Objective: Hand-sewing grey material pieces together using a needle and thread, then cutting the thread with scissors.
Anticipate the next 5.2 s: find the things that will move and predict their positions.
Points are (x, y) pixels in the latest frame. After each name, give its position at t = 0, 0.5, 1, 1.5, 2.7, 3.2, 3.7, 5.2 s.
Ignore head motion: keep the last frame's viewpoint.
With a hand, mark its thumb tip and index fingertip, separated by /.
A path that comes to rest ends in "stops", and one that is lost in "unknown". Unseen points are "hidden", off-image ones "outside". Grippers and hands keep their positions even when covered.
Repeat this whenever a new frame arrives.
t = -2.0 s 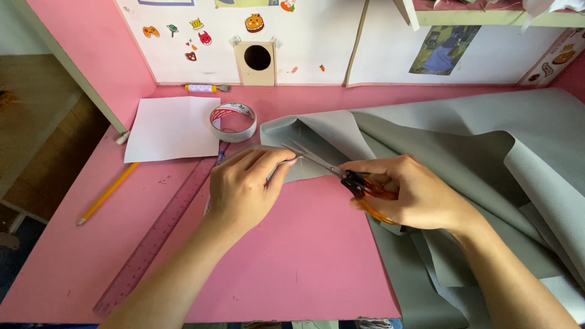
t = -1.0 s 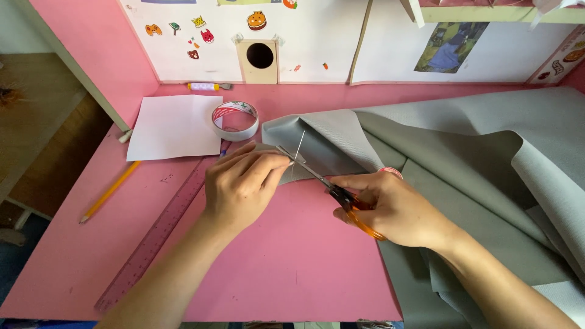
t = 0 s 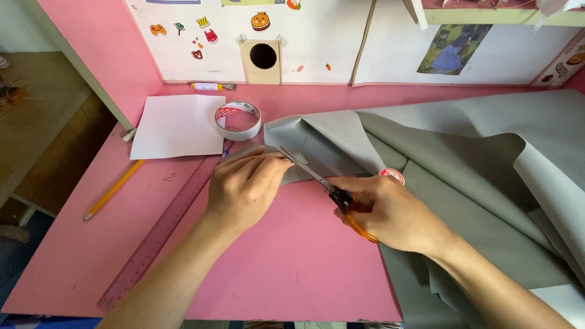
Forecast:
orange-handled scissors: (336, 195) (337, 189) (357, 175) (397, 142) (429, 170) (419, 178) stops
small folded grey fabric piece: (263, 160) (278, 161) (266, 162) (271, 185) (277, 209) (276, 219) (275, 222) (284, 221)
sewing needle with thread: (300, 146) (302, 145) (325, 124) (370, 84) (331, 139) (331, 139) (331, 139) (367, 114)
left hand: (284, 154)/(283, 167) (280, 152)/(280, 163) (287, 150)/(287, 146) (277, 143)/(277, 141) (293, 161)/(296, 159) (303, 175)/(303, 169) stops
right hand: (345, 216)/(324, 190) (329, 214)/(358, 219) (350, 199)/(331, 173) (383, 172)/(371, 147) (450, 163)/(430, 156) (376, 150)/(371, 137) (346, 147)/(347, 146) (372, 118)/(367, 131)

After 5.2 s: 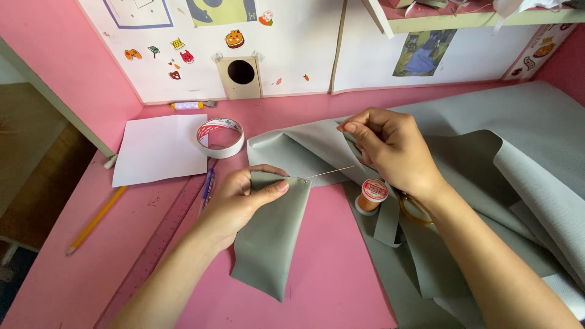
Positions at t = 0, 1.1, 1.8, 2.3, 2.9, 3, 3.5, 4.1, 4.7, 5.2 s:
small folded grey fabric piece: (271, 235) (272, 234) (274, 226) (277, 225) (279, 227) (282, 227) (277, 221) (277, 224) (281, 230) (282, 232)
sewing needle with thread: (340, 124) (314, 147) (291, 178) (289, 174) (289, 176) (290, 177) (289, 175) (296, 174) (307, 188) (307, 188)
left hand: (289, 186)/(289, 180) (289, 189)/(291, 181) (284, 186)/(284, 176) (281, 186)/(283, 177) (281, 185)/(288, 180) (281, 187)/(288, 182) (273, 173)/(279, 177) (272, 184)/(283, 189) (286, 191)/(294, 195) (285, 188)/(292, 195)
right hand: (349, 126)/(345, 138) (327, 150)/(319, 150) (304, 183)/(295, 194) (303, 181)/(291, 189) (306, 180)/(292, 189) (305, 181)/(291, 188) (302, 176)/(289, 187) (335, 151)/(319, 139) (318, 175)/(308, 186) (315, 177)/(306, 187)

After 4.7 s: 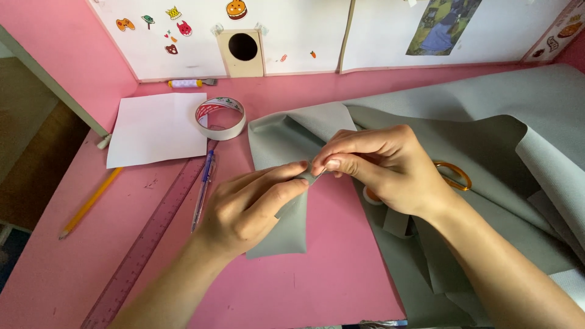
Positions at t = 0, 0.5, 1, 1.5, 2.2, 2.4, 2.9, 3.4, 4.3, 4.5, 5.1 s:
orange-handled scissors: (443, 174) (443, 174) (443, 174) (443, 174) (443, 174) (443, 174) (443, 174) (443, 174) (443, 174) (424, 174) (437, 103)
small folded grey fabric piece: (285, 219) (286, 222) (286, 224) (291, 237) (289, 232) (288, 231) (286, 232) (289, 233) (274, 207) (273, 206) (277, 211)
sewing needle with thread: (318, 174) (317, 174) (316, 177) (319, 179) (321, 171) (319, 172) (313, 173) (314, 170) (296, 141) (293, 139) (295, 148)
left hand: (292, 177)/(300, 181) (291, 173)/(298, 181) (295, 172)/(300, 186) (307, 185)/(309, 181) (312, 182)/(312, 179) (313, 183)/(315, 178) (308, 181)/(311, 177) (310, 184)/(314, 182) (279, 150)/(287, 142) (274, 146)/(281, 139) (279, 149)/(283, 156)
right hand: (327, 160)/(316, 171) (325, 162)/(313, 173) (325, 165)/(312, 176) (319, 160)/(313, 177) (328, 158)/(328, 165) (323, 156)/(323, 167) (316, 168)/(319, 179) (320, 163)/(318, 171) (438, 202)/(423, 167) (447, 180)/(432, 166) (453, 126)/(448, 92)

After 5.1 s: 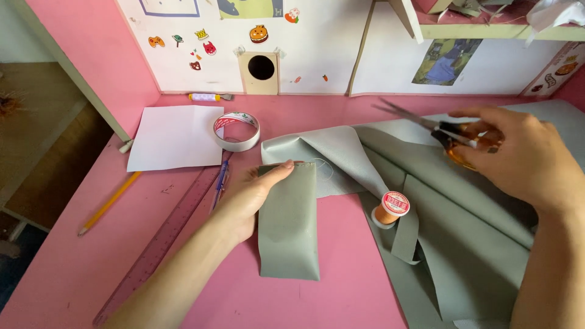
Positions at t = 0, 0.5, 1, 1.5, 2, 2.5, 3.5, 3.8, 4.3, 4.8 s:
orange-handled scissors: (443, 131) (357, 162) (349, 161) (358, 150) (347, 165) (368, 151) (352, 159) (345, 160) (337, 164) (337, 170)
small folded grey fabric piece: (288, 221) (285, 211) (285, 209) (283, 204) (286, 204) (287, 204) (286, 206) (286, 208) (292, 197) (288, 201)
sewing needle with thread: (309, 163) (296, 150) (293, 148) hidden hidden hidden (291, 141) (290, 143) (278, 127) (276, 139)
left hand: (294, 163)/(297, 170) (276, 149)/(281, 162) (274, 148)/(273, 166) (268, 150)/(270, 157) (271, 148)/(276, 152) (275, 145)/(282, 155) (272, 144)/(279, 155) (272, 146)/(279, 156) (267, 145)/(276, 156) (266, 147)/(251, 175)
right hand: (456, 152)/(452, 120) (386, 175)/(365, 151) (387, 163)/(359, 148) (383, 172)/(359, 141) (366, 197)/(325, 186) (396, 192)/(328, 185) (381, 176)/(352, 153) (377, 175)/(350, 151) (364, 181)/(339, 156) (366, 187)/(338, 158)

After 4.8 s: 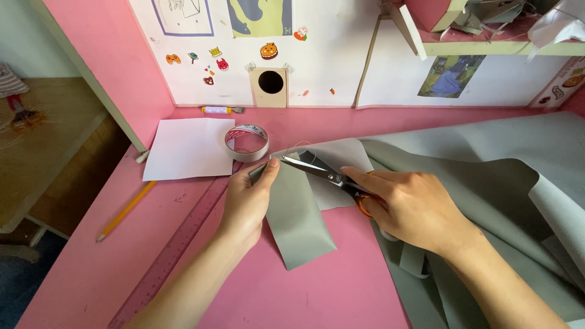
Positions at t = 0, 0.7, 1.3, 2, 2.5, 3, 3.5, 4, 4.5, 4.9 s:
orange-handled scissors: (344, 183) (336, 192) (333, 187) (329, 194) (357, 170) (387, 178) (416, 180) (423, 180) stops
small folded grey fabric piece: (296, 212) (289, 201) (288, 205) (289, 196) (292, 201) (290, 203) (297, 206) (294, 233) (292, 223) (302, 220)
sewing needle with thread: (285, 152) (272, 130) (280, 143) (275, 129) (294, 91) (300, 130) (305, 168) (310, 206) (335, 239) (343, 214)
left hand: (275, 159)/(261, 186) (263, 153)/(271, 155) (265, 152)/(273, 164) (261, 150)/(271, 155) (272, 155)/(264, 179) (266, 155)/(275, 162) (279, 157)/(286, 162) (290, 175)/(299, 178) (290, 166)/(299, 166) (298, 165)/(299, 157)
right hand: (373, 198)/(345, 170) (342, 214)/(322, 187) (359, 202)/(339, 171) (333, 216)/(315, 196) (361, 193)/(342, 170) (413, 195)/(371, 176) (457, 189)/(421, 159) (329, 240)/(304, 189) (330, 224)/(319, 217) (341, 201)/(335, 166)

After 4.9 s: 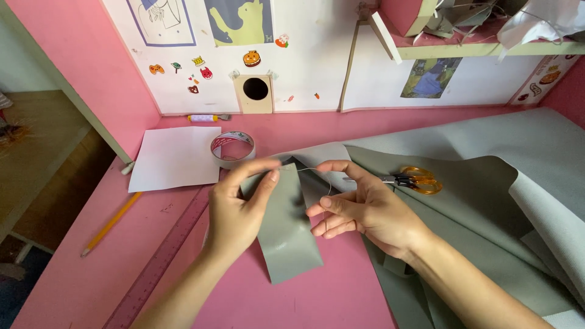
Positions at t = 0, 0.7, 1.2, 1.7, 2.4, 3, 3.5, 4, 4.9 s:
small folded grey fabric piece: (285, 225) (303, 248) (298, 234) (306, 242) (292, 230) (298, 232) (300, 243) (304, 248) (296, 241)
sewing needle with thread: (325, 218) (320, 219) (338, 189) (327, 182) (321, 208) (317, 200) (310, 198) (312, 200) (308, 195)
left hand: (279, 171)/(280, 163) (304, 202)/(306, 203) (295, 198)/(294, 204) (308, 204)/(309, 210) (288, 187)/(286, 170) (294, 192)/(300, 189) (303, 193)/(302, 192) (303, 197)/(303, 193) (290, 190)/(294, 189)
right hand: (323, 204)/(317, 170) (314, 204)/(317, 158) (345, 191)/(336, 180) (339, 179)/(331, 173) (337, 176)/(322, 183) (333, 188)/(312, 182) (318, 200)/(309, 212) (318, 200)/(312, 214) (313, 207)/(302, 202)

